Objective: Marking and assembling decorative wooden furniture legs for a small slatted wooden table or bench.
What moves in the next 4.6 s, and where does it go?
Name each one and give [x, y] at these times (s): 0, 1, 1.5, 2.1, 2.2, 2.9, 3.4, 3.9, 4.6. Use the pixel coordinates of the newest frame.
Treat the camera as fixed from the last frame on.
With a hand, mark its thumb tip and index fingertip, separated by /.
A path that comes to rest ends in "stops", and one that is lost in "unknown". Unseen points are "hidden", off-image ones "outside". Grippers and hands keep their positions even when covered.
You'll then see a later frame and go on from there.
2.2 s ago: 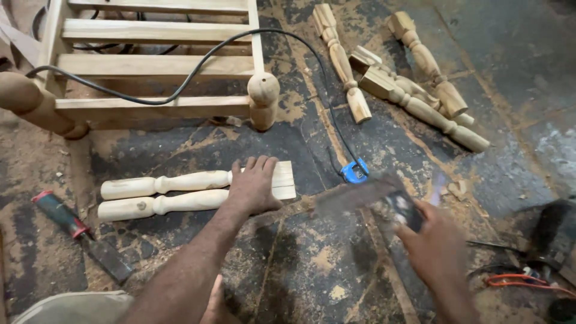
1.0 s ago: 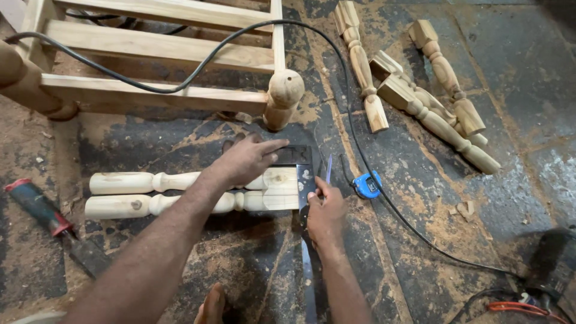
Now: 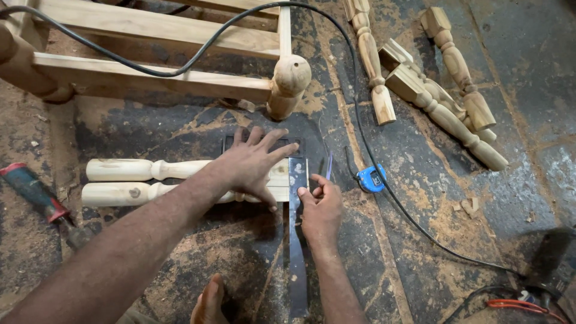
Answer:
metal try square: [297, 184] [295, 186] [295, 186] [294, 185] [294, 185] [292, 185] [281, 178] [278, 179] [285, 169]
blue pen: [328, 168] [320, 176] [321, 176] [320, 176] [320, 176] [349, 181] [304, 178] [294, 180] [284, 187]
right hand: [300, 191]/[311, 179] [299, 191]/[308, 185] [300, 192]/[308, 186] [299, 192]/[309, 186] [299, 192]/[309, 186] [335, 182]/[336, 173] [295, 176]/[298, 167] [287, 177]/[291, 167] [278, 185]/[282, 176]

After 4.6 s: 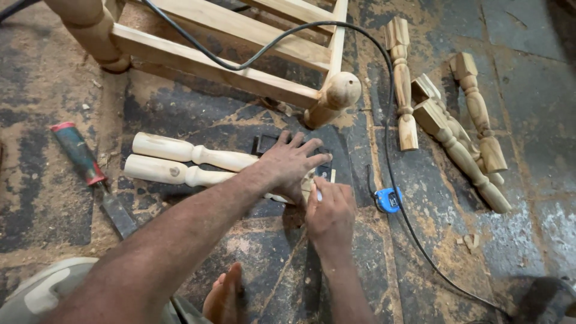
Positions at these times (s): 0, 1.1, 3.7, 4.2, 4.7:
metal try square: [323, 176] [394, 226] [396, 216] stops
blue pen: [318, 193] [406, 239] hidden hidden [386, 212]
pale turned wooden leg: [230, 160] [238, 154] [456, 242] stops
pale turned wooden leg with knot: [214, 178] [248, 192] stops
tan turned wooden leg: [461, 156] [461, 156] [386, 286] [363, 254] [205, 144]
left hand: [297, 210]/[327, 158] [272, 178]/[276, 158] outside outside [294, 177]/[318, 156]
right hand: [313, 190]/[317, 182] [367, 254]/[393, 236] outside outside/[370, 294] [359, 231]/[369, 213]

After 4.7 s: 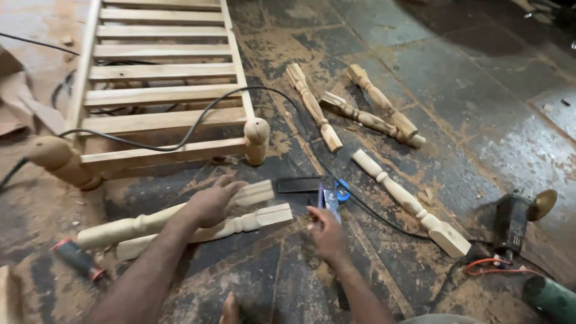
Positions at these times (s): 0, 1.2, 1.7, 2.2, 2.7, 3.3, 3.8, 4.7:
blue pen: [320, 200] [295, 203] [297, 205] [293, 210] [293, 211] [292, 210] [292, 211] [336, 219]
pale turned wooden leg with knot: [212, 230] [199, 230] stops
tan turned wooden leg: [171, 217] [196, 219] [198, 220] [202, 217] [199, 217] [195, 217] [194, 216] [199, 216]
left hand: [234, 206]/[246, 183] [264, 236]/[263, 186] [269, 238]/[266, 187] [262, 234]/[260, 186] [263, 234]/[260, 187] [259, 230]/[259, 187] [257, 233]/[258, 187] [266, 236]/[262, 184]
right hand: [308, 224]/[311, 207] [275, 225]/[283, 203] [279, 226]/[290, 206] [272, 223]/[286, 203] [271, 222]/[286, 205] [273, 222]/[287, 205] [273, 221]/[287, 208] [320, 216]/[334, 213]

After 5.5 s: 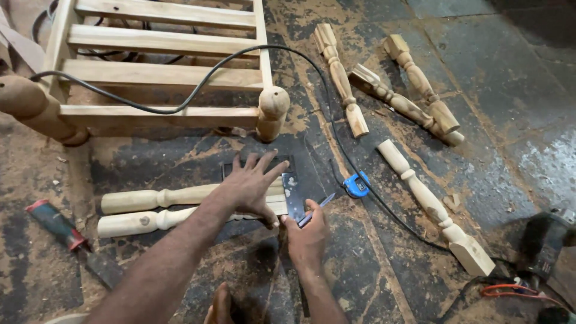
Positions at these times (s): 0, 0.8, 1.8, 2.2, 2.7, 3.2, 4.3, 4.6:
blue pen: [315, 211] [304, 221] [314, 207] [309, 204] [329, 189] [338, 190] [309, 199] [310, 197]
right hand: [286, 217]/[310, 201] [288, 214]/[299, 211] [298, 213]/[313, 199] [297, 208]/[308, 197] [320, 187]/[324, 180] [327, 185]/[330, 179] [296, 209]/[301, 192] [303, 197]/[304, 186]

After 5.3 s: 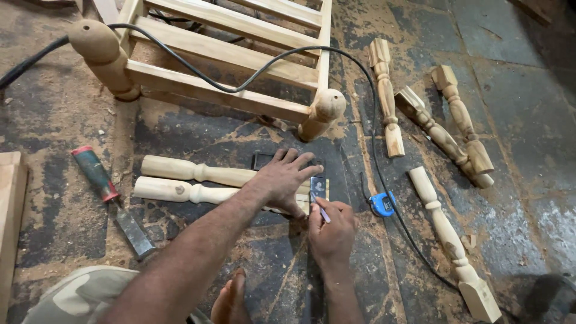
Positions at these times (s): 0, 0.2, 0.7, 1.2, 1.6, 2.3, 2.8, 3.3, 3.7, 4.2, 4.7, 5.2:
metal try square: [318, 189] [317, 185] [318, 185] [317, 191] [344, 189] [358, 201] stops
blue pen: [321, 211] [318, 203] [315, 203] [332, 208] [361, 207] hidden hidden hidden hidden [384, 291] [382, 302] [423, 294]
pale turned wooden leg with knot: [220, 195] [220, 196] [221, 199] [219, 196] [233, 197] stops
tan turned wooden leg: [232, 176] [232, 177] [233, 179] [233, 178] [235, 177] [331, 192] [485, 257] stops
streaked turned wooden leg: [386, 97] [386, 97] [386, 97] [386, 97] [386, 97] [386, 97] [386, 97] [394, 96] [402, 154] [331, 217] [323, 209] [309, 204]
left hand: [294, 220]/[318, 170] [295, 220]/[318, 169] [298, 214]/[320, 170] [300, 225]/[319, 170] [276, 196]/[284, 158] [336, 221]/[355, 198] [262, 261]/[277, 249] [266, 254]/[280, 243] [323, 257]/[331, 234] [342, 232]/[330, 205] [333, 211]/[340, 188] [318, 215]/[330, 177]
right hand: [314, 207]/[317, 199] [311, 200]/[316, 191] [307, 197]/[314, 187] [311, 211]/[320, 202] [337, 214]/[358, 198] [374, 227]/[382, 209] [478, 248]/[495, 238] [396, 145]/[404, 143] [401, 237]/[401, 221] outside/[370, 291] [363, 320]/[364, 291] [392, 316]/[406, 290]

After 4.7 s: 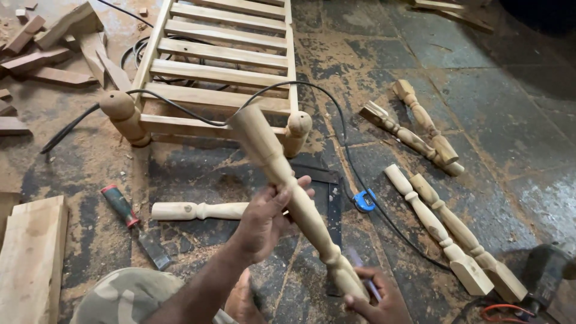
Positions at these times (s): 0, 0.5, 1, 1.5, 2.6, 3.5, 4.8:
blue pen: [364, 277] [395, 263] [384, 254] [403, 251] [365, 255] [398, 213] [322, 204]
streaked turned wooden leg: [302, 207] [290, 204] [289, 208] [297, 218] [283, 202] [270, 231] [238, 195]
left hand: [289, 190]/[298, 178] [279, 194]/[288, 170] [280, 201]/[290, 174] [292, 216]/[292, 188] [304, 216]/[300, 201] [314, 246]/[322, 216] [272, 224]/[281, 183]
right hand: [349, 293]/[350, 273] [372, 285]/[383, 264] [372, 280]/[371, 266] [362, 285]/[381, 266] [346, 288]/[353, 263] [382, 240]/[380, 210] [300, 219]/[315, 196]

